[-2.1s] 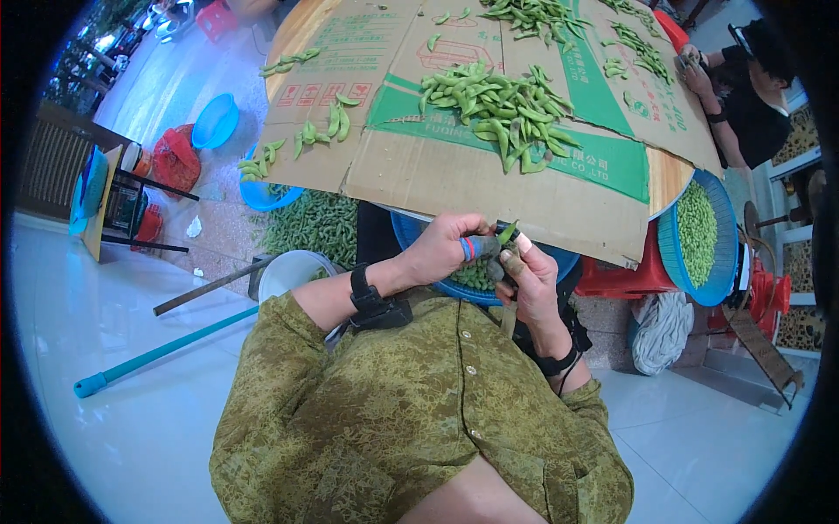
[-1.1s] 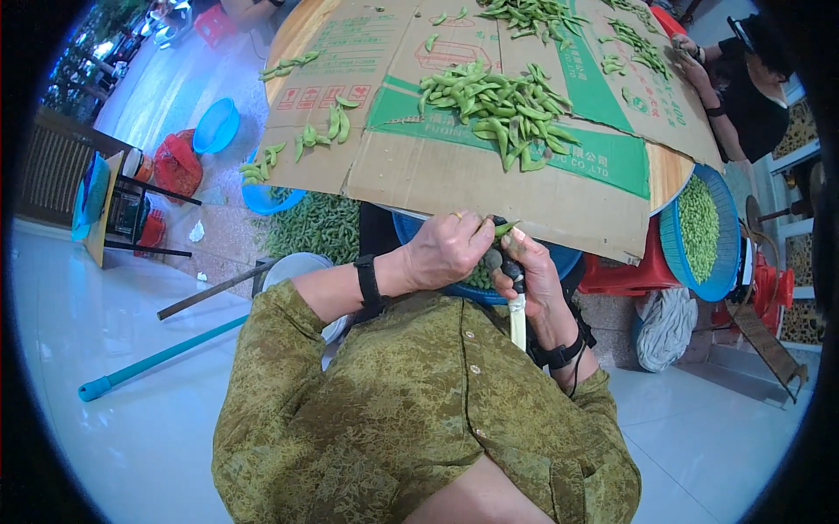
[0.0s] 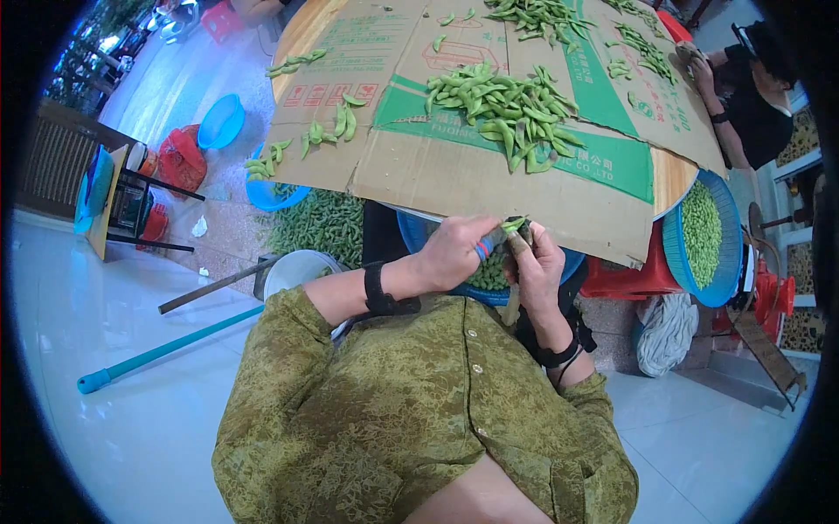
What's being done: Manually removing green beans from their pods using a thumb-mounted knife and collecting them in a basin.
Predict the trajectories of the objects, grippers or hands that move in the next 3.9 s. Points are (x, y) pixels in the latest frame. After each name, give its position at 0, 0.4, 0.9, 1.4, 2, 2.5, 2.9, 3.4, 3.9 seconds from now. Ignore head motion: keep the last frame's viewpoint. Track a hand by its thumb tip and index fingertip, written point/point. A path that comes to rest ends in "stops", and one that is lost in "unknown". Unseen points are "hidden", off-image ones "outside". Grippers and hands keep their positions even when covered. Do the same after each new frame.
small knife with pale handle: (513, 296) (513, 299) (513, 302) (513, 305) (518, 300) (517, 301) (524, 309) (527, 313) (518, 304)
green bean pod: (514, 224) (505, 240) hidden hidden hidden hidden hidden hidden hidden
left hand: (493, 236)/(497, 227) (480, 261)/(495, 245) (418, 231)/(426, 218) (505, 141)/(490, 137) (504, 226)/(511, 218) (499, 229)/(507, 221) (500, 220)/(506, 223) (486, 235)/(500, 219) (507, 214)/(511, 216)
right hand: (513, 237)/(509, 230) (503, 250)/(514, 222) (511, 244)/(516, 236) (529, 243)/(511, 239) (539, 230)/(520, 209) (526, 238)/(518, 209) (535, 239)/(514, 215) (531, 236)/(510, 217) (530, 233)/(516, 224)

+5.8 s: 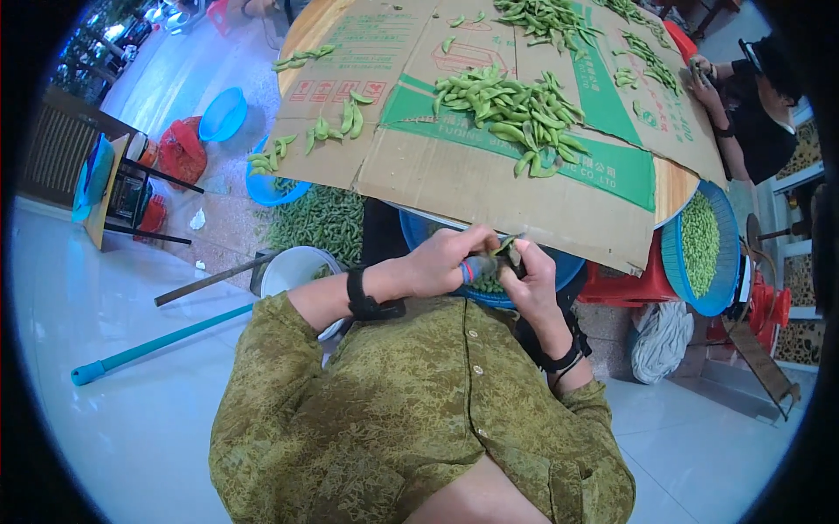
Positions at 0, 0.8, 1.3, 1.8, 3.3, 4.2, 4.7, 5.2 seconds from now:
green bean pod: (523, 162) (523, 162) (523, 162) (523, 162) (527, 222) (519, 221) (522, 216) (512, 238)
left hand: (488, 270)/(493, 248) (472, 251)/(469, 246) (469, 263)/(477, 252) (488, 262)/(497, 248) (510, 228)/(516, 225) (494, 228)/(506, 216) (505, 224)/(516, 218) (498, 246)/(506, 242)
right hand: (503, 268)/(508, 254) (493, 264)/(502, 253) (501, 269)/(506, 253) (504, 265)/(510, 257) (528, 244)/(518, 225) (528, 239)/(514, 213) (522, 238)/(521, 215) (523, 241)/(531, 220)

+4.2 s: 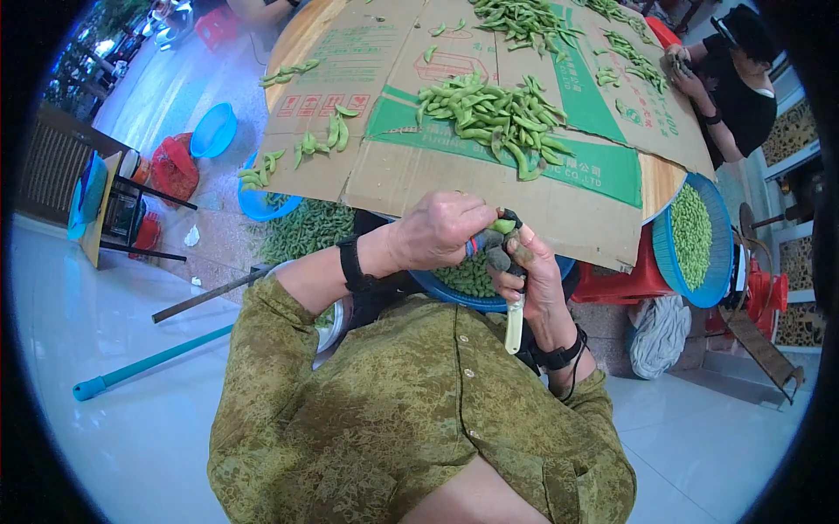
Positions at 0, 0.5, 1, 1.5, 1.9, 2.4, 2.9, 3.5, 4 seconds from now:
small knife with pale handle: (515, 312) (513, 300) (514, 297) (516, 294) (531, 294) (530, 287) (524, 289) (518, 303) (524, 309)
green bean pod: (503, 225) (506, 220) (497, 242) (488, 244) hidden hidden hidden hidden hidden
green bean pod: (519, 159) (519, 159) (519, 159) (519, 159) (519, 159) (527, 154) (535, 208) (527, 215) (519, 217)
left hand: (479, 233)/(490, 221) (490, 228)/(501, 222) (485, 251)/(492, 246) (471, 253)/(479, 243) (361, 241)/(371, 229) (515, 168)/(527, 159) (514, 216)/(518, 220) (504, 220)/(506, 217) (500, 224)/(505, 214)
right hand: (514, 243)/(499, 217) (509, 242)/(506, 219) (509, 244)/(516, 224) (507, 251)/(509, 235) (521, 253)/(521, 240) (540, 226)/(531, 215) (543, 225)/(528, 213) (528, 233)/(516, 216) (533, 230)/(516, 210)

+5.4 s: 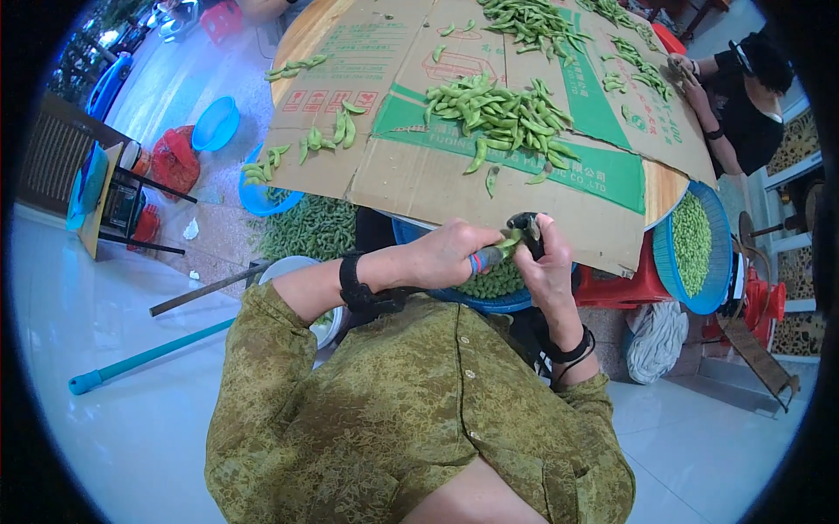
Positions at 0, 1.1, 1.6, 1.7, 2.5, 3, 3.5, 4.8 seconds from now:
green bean pod: (509, 241) (484, 258) (504, 269) (510, 269) hidden hidden hidden hidden
green bean pod: (478, 156) (478, 156) (478, 156) (478, 156) (478, 156) (499, 182) (520, 213) (513, 219)
left hand: (487, 257)/(498, 251) (464, 252)/(484, 243) (464, 261)/(494, 248) (472, 263)/(501, 247) (376, 267)/(371, 257) (480, 154)/(473, 146) (501, 223)/(501, 220) (494, 230)/(505, 211)
right hand: (520, 242)/(527, 224) (497, 263)/(502, 248) (504, 249)/(502, 251) (508, 247)/(503, 252) (498, 268)/(509, 263) (524, 240)/(510, 224) (530, 232)/(511, 213) (527, 226)/(510, 204)

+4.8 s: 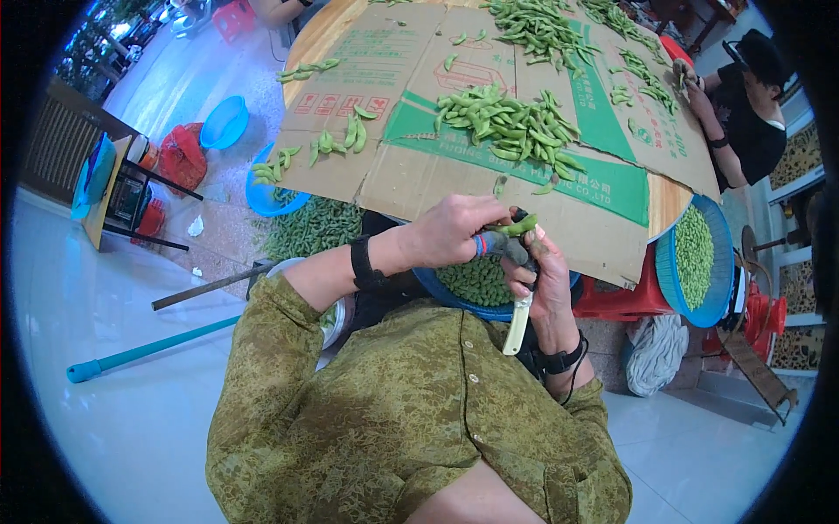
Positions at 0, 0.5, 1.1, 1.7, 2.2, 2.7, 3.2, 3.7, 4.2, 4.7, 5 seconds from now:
green bean pod: (519, 227) (517, 231) (507, 246) (499, 235) (498, 236) (504, 238) (505, 236) (499, 245) (503, 253) stops
left hand: (500, 237)/(511, 219) (499, 245)/(508, 233) (489, 263)/(498, 251) (496, 247)/(504, 233) (487, 243)/(492, 240) (491, 246)/(496, 246) (494, 240)/(499, 240) (488, 240)/(490, 243) (488, 250)/(492, 257) (488, 262)/(492, 271) (483, 259)/(485, 256)
right hand: (533, 234)/(516, 212) (519, 242)/(518, 221) (508, 249)/(521, 230) (503, 256)/(502, 247) (511, 260)/(506, 230) (507, 259)/(499, 230) (506, 258)/(499, 230) (499, 259)/(500, 233) (502, 259)/(508, 245) stops

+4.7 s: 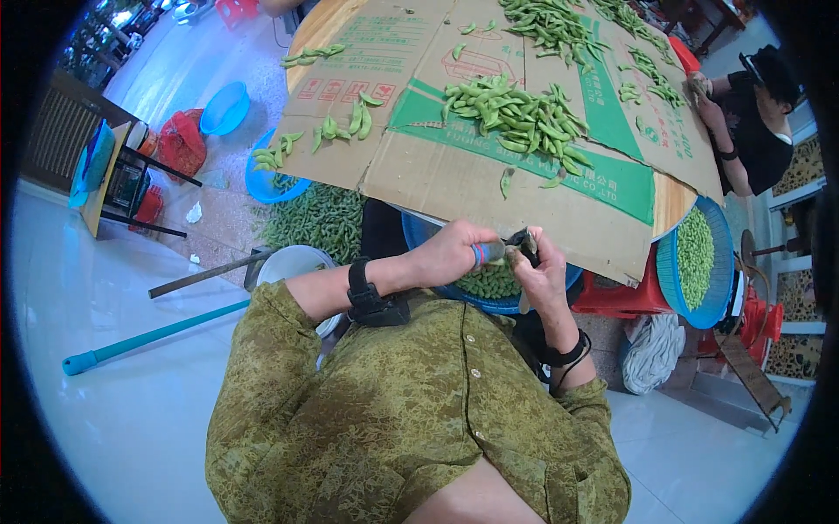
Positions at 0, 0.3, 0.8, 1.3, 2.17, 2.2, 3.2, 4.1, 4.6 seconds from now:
small knife with pale handle: (524, 299) (522, 302) (532, 302) (525, 298) (524, 302) (525, 303) (546, 296) stops
short green bean pod: (506, 183) (506, 183) (516, 197) (526, 210) (526, 231) (523, 232) hidden hidden hidden
left hand: (494, 255)/(497, 265) (488, 253)/(491, 249) (508, 194)/(503, 181) (512, 215)/(517, 216) (510, 219)/(519, 225) (509, 217)/(517, 224) (432, 235)/(426, 226) (532, 190)/(534, 194) (408, 217)/(417, 212)
right hand: (507, 256)/(517, 245) (508, 253)/(513, 243) (528, 248)/(524, 235) (538, 240)/(530, 218) (522, 249)/(524, 220) (520, 248)/(524, 220) (565, 239)/(563, 220) stops

